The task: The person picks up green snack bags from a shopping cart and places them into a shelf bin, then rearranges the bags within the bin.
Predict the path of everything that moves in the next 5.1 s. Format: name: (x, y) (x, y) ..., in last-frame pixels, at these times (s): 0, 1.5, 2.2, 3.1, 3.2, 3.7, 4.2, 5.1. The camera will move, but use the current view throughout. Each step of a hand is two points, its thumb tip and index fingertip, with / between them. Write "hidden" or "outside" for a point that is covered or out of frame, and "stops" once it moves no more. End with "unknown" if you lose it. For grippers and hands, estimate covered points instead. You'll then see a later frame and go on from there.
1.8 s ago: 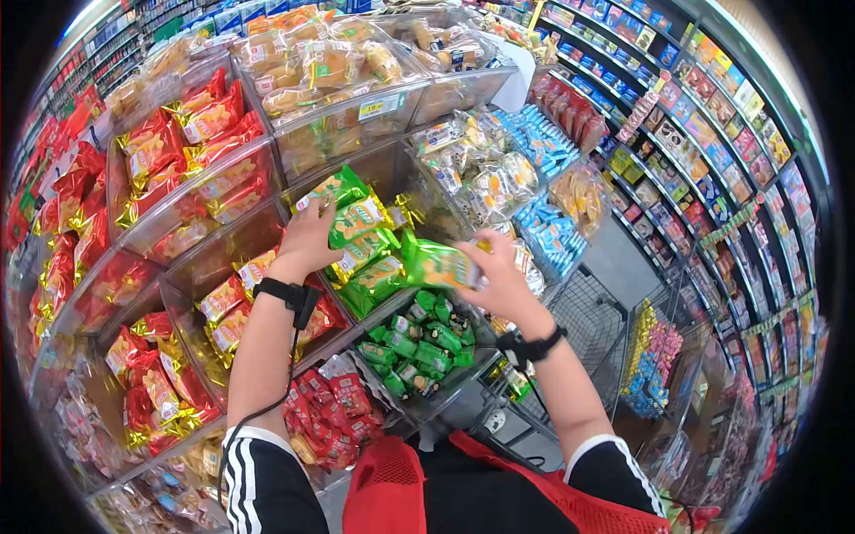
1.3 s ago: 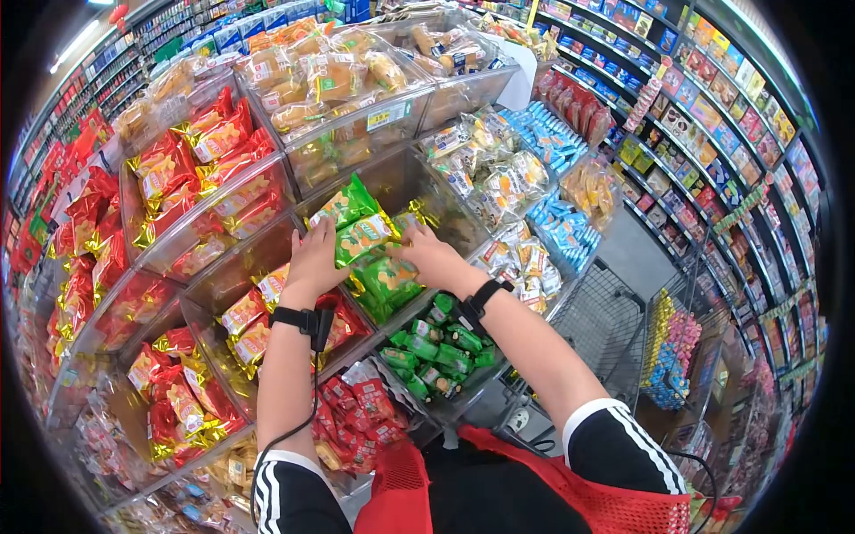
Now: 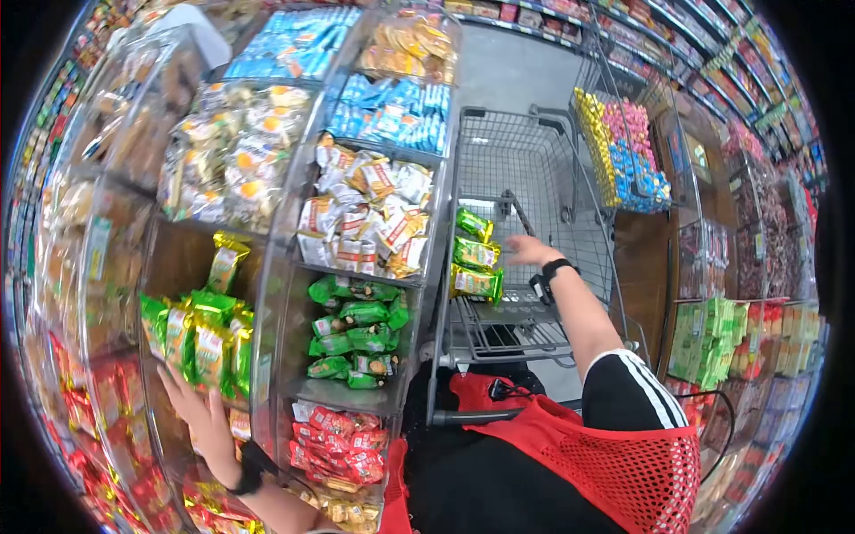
green snack bag: (477, 282) (188, 270) (176, 245) (193, 270) (189, 272) (211, 254) stops
left hand: (215, 387)/(169, 363) (272, 527)/(247, 511) (265, 526)/(246, 508) unknown
right hand: (506, 265)/(504, 243) (206, 280)/(196, 249) (194, 262)/(181, 269) (217, 271)/(213, 266) (230, 296)/(234, 286) (230, 278)/(237, 267) (427, 295)/(429, 283) (516, 273)/(515, 269)

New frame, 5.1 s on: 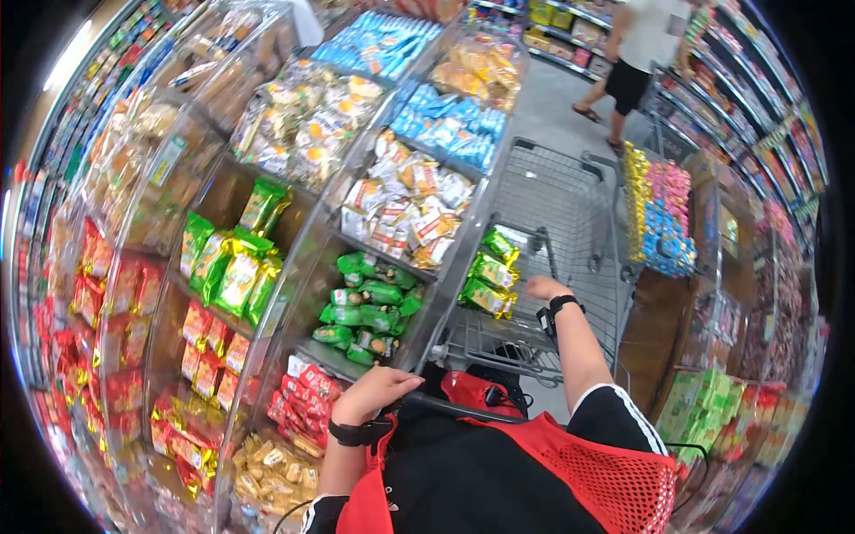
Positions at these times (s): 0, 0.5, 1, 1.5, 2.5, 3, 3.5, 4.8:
green snack bag: (494, 272) (491, 263) (492, 256) (500, 178) (245, 181) (241, 207) (245, 200) (245, 200)
left hand: (418, 384)/(417, 382) (419, 398)/(422, 390) (418, 398)/(423, 389) (383, 400)/(396, 385) (284, 438)/(284, 418) (289, 432)/(289, 410) (289, 429)/(287, 405) (344, 422)/(350, 396)
right hand: (527, 294)/(527, 292) (497, 275)/(498, 261) (494, 286)/(503, 262) (498, 201)/(515, 173) (245, 195)/(237, 190) (248, 199)/(222, 193) (266, 241)/(272, 237) (388, 278)/(375, 267)

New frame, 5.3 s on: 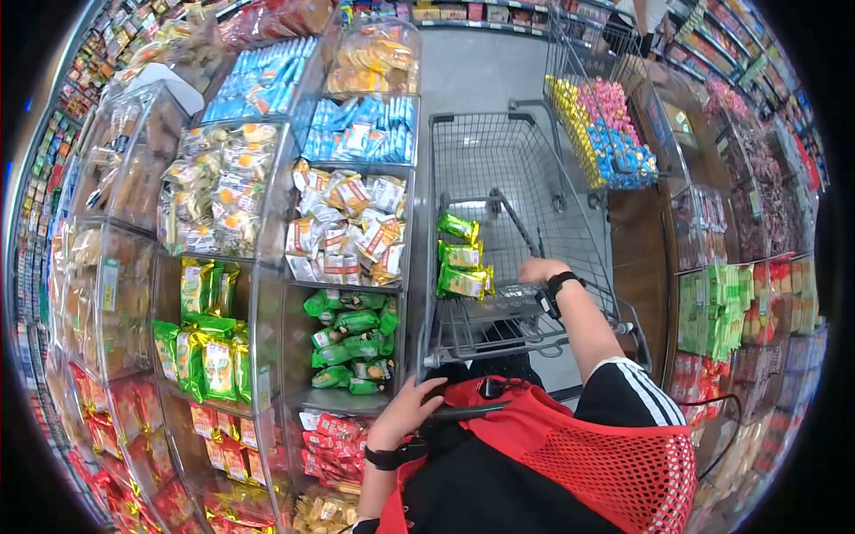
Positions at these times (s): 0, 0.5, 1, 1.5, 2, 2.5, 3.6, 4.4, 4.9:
green snack bag: (464, 282) (453, 273) (452, 272) (450, 269) (452, 268) (430, 361) (188, 309) (179, 292) (194, 290)
green snack bag: hidden hidden hidden hidden hidden (462, 386) (273, 436) (264, 455) (214, 409)
left hand: (439, 402)/(443, 380) (425, 391)/(443, 370) (423, 388)/(439, 363) (416, 386)/(436, 362) (423, 397)/(434, 372) (401, 437)/(384, 393) (292, 452)/(275, 438) (282, 470)/(265, 458) (257, 413)/(220, 398)
right hand: (524, 284)/(522, 280) (464, 281)/(467, 269) (459, 291)/(461, 268) (462, 290)/(467, 262) (475, 291)/(462, 256) (481, 423)/(421, 336) (206, 331)/(170, 305) (176, 297)/(146, 294) (239, 435)/(194, 400)

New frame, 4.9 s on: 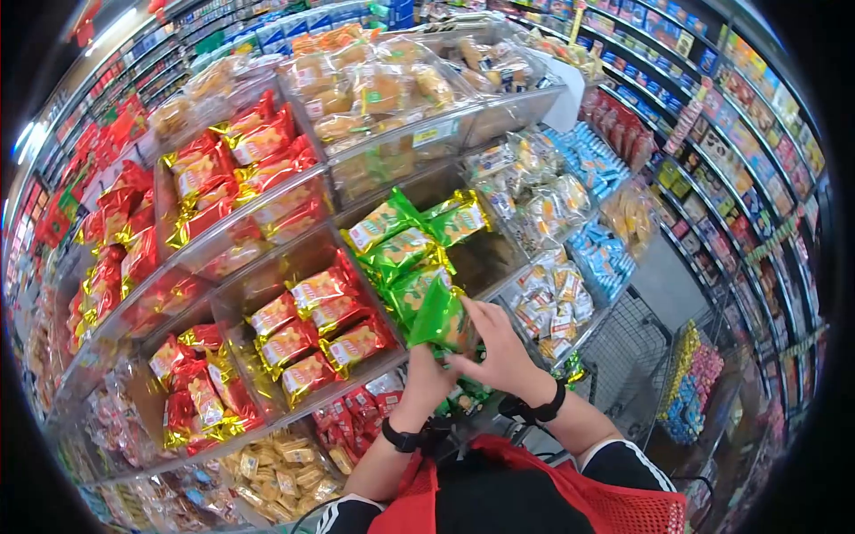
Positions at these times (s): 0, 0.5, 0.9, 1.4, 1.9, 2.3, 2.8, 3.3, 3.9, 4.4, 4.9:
green snack bag: (461, 220) (461, 220) (461, 220) (461, 220) (461, 220) (440, 201) stops
green snack bag: (438, 318) (474, 272) (459, 262) (459, 263) (454, 263) (462, 254) stops
pair of green snack bags: hidden hidden hidden hidden hidden hidden hidden (565, 384) (549, 380) (567, 382) (611, 368)
left hand: (470, 357)/(447, 315) (428, 392)/(425, 367) (397, 404)/(394, 387) (405, 405)/(405, 387) (404, 404)/(403, 388) (411, 413)/(410, 394) (433, 418)/(436, 402) (537, 441)/(536, 407) (522, 439)/(526, 419) (525, 437)/(530, 416) (537, 416)/(533, 380)
right hand: (453, 359)/(466, 299) (490, 257)/(476, 250) (464, 254)/(456, 247) (477, 264)/(472, 259) (468, 272)/(469, 272) (460, 232)/(454, 220) (603, 294)/(604, 295) (573, 401)/(576, 396) (550, 396)/(553, 385) (563, 395)/(569, 388) (629, 389)/(602, 361)

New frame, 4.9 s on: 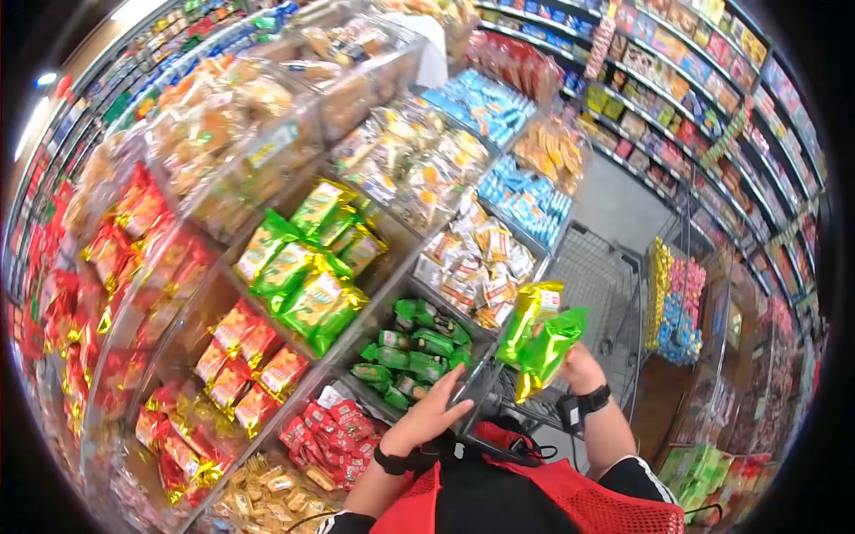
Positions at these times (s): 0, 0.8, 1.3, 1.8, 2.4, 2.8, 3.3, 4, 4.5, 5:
pair of green snack bags: (541, 336) (348, 239) stops
green snack bag: (538, 318) (538, 318) (538, 318) (538, 318) (538, 318) (538, 318) (538, 318) (538, 318) (535, 309) (534, 345)
left hand: (470, 405)/(459, 365) (354, 454)/(343, 428) (366, 446)/(357, 422) (370, 443)/(362, 420) (327, 396)/(329, 384) (315, 313)/(295, 272) (314, 315)/(297, 275) (478, 421)/(484, 382) (479, 420)/(477, 406) (477, 431)/(477, 417)
right hand: (570, 356)/(535, 326) (340, 217)/(345, 226) (335, 214)/(336, 225) (360, 212)/(349, 227) (351, 222)/(362, 235) (343, 228)/(352, 237) (336, 229)/(368, 233) (592, 292)/(587, 288) (533, 328)/(532, 323) (543, 356)/(544, 326)

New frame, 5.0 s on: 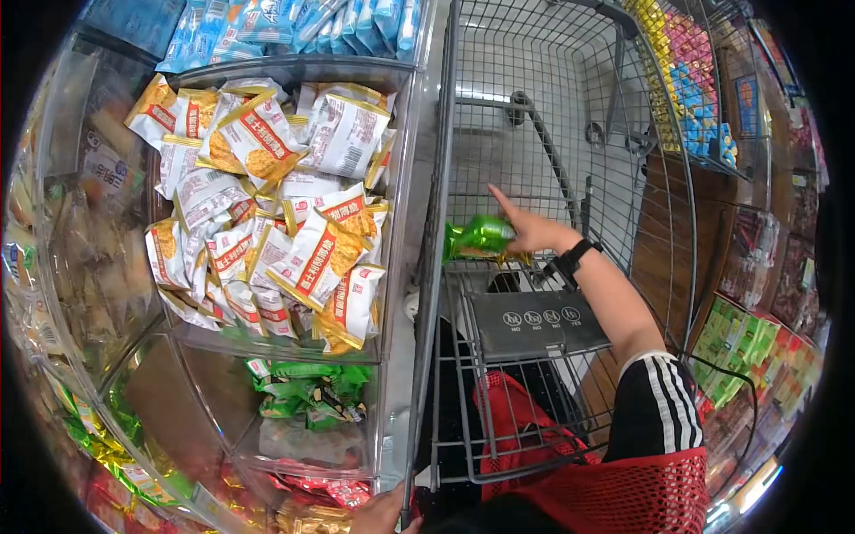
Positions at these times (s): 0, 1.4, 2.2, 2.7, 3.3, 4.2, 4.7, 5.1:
green snack bag: (486, 235) (453, 272) hidden (100, 488) (91, 469) (88, 434) (89, 421) (115, 458)
green snack bag: (458, 246) (485, 284) hidden (122, 521) (133, 515) (130, 495) (140, 510) (140, 510)
left hand: (414, 521)/(409, 495) (424, 524)/(417, 490) outside outside outside outside outside outside
right hand: (510, 250)/(494, 188) (475, 289)/(468, 261) unknown

